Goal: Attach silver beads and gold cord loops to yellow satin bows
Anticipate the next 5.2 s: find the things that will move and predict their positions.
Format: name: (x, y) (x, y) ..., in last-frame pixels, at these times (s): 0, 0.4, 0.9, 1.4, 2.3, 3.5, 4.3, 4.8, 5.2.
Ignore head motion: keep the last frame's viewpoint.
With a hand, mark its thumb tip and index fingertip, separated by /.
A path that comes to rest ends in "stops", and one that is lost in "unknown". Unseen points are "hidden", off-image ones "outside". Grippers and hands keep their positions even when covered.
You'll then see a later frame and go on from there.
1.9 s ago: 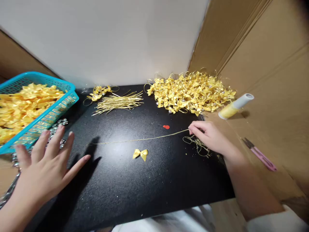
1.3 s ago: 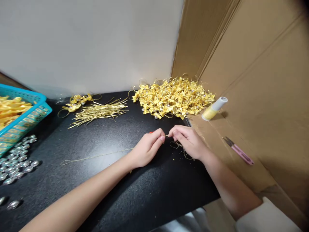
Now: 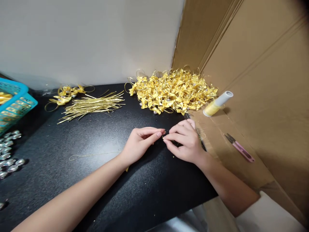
needle with yellow thread: (163, 137) (164, 136) (159, 128) (157, 124) (160, 137) (163, 133) (161, 131) (162, 130) (159, 133)
left hand: (163, 135)/(165, 133) (165, 140)/(165, 144) (157, 132)/(157, 138) (155, 131)/(158, 136) (159, 139)/(156, 147) (160, 133)/(157, 141) (152, 130)/(152, 136) (149, 129)/(150, 134) (153, 131)/(153, 137)
right hand: (166, 137)/(165, 141) (165, 133)/(164, 135) (163, 136)/(160, 134) (161, 139)/(153, 129) (159, 139)/(160, 140) (170, 131)/(173, 132) (174, 134)/(178, 138) (177, 133)/(180, 136) (164, 140)/(162, 128)

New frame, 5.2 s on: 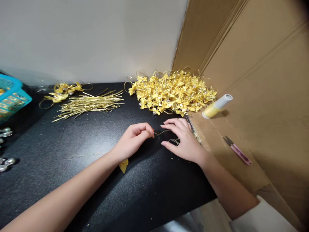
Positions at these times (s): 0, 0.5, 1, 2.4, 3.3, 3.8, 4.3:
needle with yellow thread: (158, 134) (158, 137) (158, 134) (176, 137) (184, 137) hidden hidden
pink thread snips: (238, 151) (238, 151) (238, 151) (236, 147) (189, 158) (190, 154) (189, 152)
left hand: (152, 132)/(152, 138) (154, 135)/(154, 141) (152, 136)/(149, 141) (177, 138)/(168, 144) (187, 138)/(178, 146) (188, 138)/(181, 146) (191, 139)/(184, 148)
right hand: (163, 142)/(161, 129) (161, 138)/(160, 141) (171, 131)/(171, 134) (234, 146)/(232, 145) (187, 145)/(178, 151) (189, 141)/(184, 153) (189, 142)/(184, 152)

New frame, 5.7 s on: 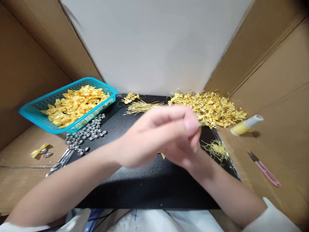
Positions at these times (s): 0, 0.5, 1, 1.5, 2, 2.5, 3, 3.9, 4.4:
yellow satin bow: (162, 155) (162, 155) (162, 155) (162, 147) (173, 139) (173, 141) (167, 139) (172, 144) (171, 145)
needle with yellow thread: (173, 126) (182, 149) (200, 141) (179, 148) (178, 146) (179, 145) (179, 144) (180, 149) (176, 147)
left hand: (202, 120)/(194, 145) (180, 201)/(176, 212) (156, 152)/(162, 141) (163, 149)/(160, 149) (176, 141)/(174, 143) (171, 134)/(169, 145) (170, 138)/(162, 142) (173, 147)/(173, 146) (172, 149)/(173, 140)

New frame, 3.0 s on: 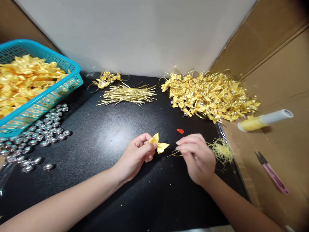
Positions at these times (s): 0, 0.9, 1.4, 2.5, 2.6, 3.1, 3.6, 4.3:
yellow satin bow: (158, 144) (164, 151) (163, 153) (162, 152) (164, 146) (164, 148) stops
left hand: (161, 144)/(151, 148) (165, 157)/(165, 156) (164, 160)/(165, 148) (159, 156)/(161, 152) (159, 154)/(161, 149) (161, 154)/(162, 142) stops
right hand: (180, 147)/(174, 152) (174, 148)/(172, 156) (170, 152)/(171, 161) (177, 148)/(175, 157) (176, 148)/(175, 157) (170, 152)/(170, 161) stops

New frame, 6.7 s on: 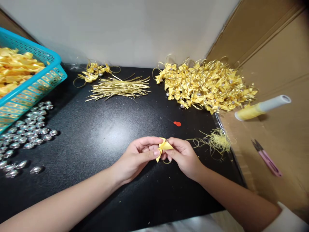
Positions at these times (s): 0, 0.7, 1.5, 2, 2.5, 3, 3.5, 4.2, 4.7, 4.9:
yellow satin bow: (163, 148) (161, 143) (158, 133) (152, 128) (141, 124) (142, 122) (142, 125) stops
needle with yellow thread: (168, 162) (201, 140) (249, 132) (239, 141) (227, 153) (210, 169) (176, 150) (168, 148) (159, 140) (161, 141)
left hand: (163, 154)/(163, 143) (163, 150)/(165, 140) (158, 139)/(160, 131) (151, 133)/(153, 126) (138, 128)/(146, 122) (141, 127)/(142, 122) (139, 125)/(141, 122) (57, 136)/(61, 135) (156, 143)/(159, 146) (159, 143)/(161, 145)
right hand: (163, 147)/(163, 155) (162, 146)/(158, 147) unknown

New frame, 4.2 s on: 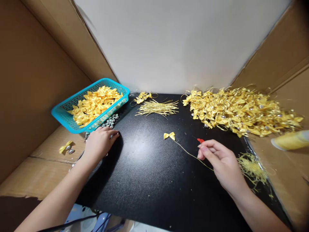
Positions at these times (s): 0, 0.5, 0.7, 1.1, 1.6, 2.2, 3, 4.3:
needle with yellow thread: (193, 156) (186, 148) (188, 148) (189, 148) (187, 149) (185, 147) (185, 147) (190, 149)
silver bead: hidden (182, 151) (184, 151) (184, 152) (177, 147) (177, 149) (182, 157) (180, 154)
left hand: (120, 134)/(119, 135) (185, 148)/(185, 153) (187, 148)/(187, 152) (188, 151)/(186, 153) (181, 142)/(179, 147) (179, 150)/(180, 147) (182, 159)/(184, 155) (181, 156)/(183, 153)
right hand: (200, 146)/(200, 150) (189, 159)/(187, 164) (193, 158)/(191, 164) (194, 158)/(191, 165) (192, 155)/(192, 161) (191, 154)/(190, 159) (187, 159)/(186, 164) (193, 158)/(188, 163)

